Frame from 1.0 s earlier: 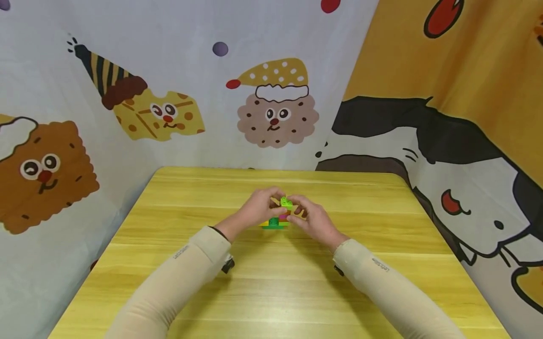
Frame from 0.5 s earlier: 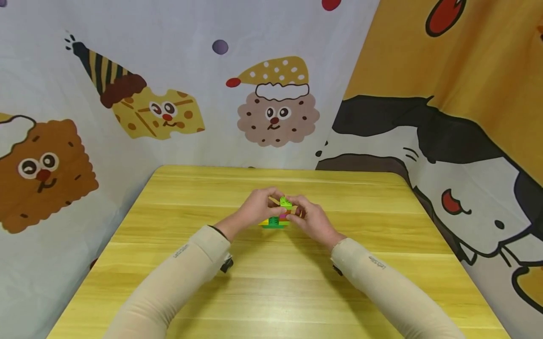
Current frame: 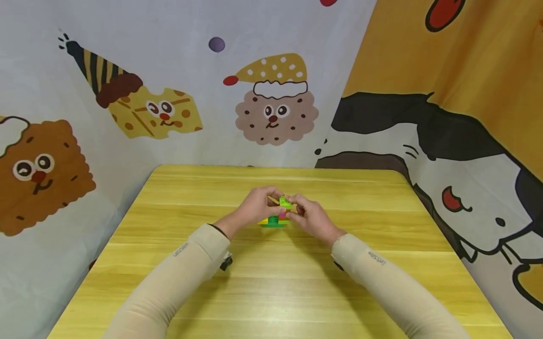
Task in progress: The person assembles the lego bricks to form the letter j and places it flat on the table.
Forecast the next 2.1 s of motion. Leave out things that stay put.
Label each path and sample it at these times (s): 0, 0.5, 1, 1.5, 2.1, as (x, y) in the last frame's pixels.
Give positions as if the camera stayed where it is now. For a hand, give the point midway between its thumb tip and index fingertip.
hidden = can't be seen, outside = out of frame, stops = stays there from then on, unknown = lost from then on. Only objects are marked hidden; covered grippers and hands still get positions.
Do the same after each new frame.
multicolored lego brick assembly: (283, 215) (282, 214) (282, 218) (272, 231) (271, 230)
left hand: (287, 206) (286, 204) (270, 235) (261, 246) (262, 244)
right hand: (287, 209) (286, 207) (285, 203) (274, 217) (279, 210)

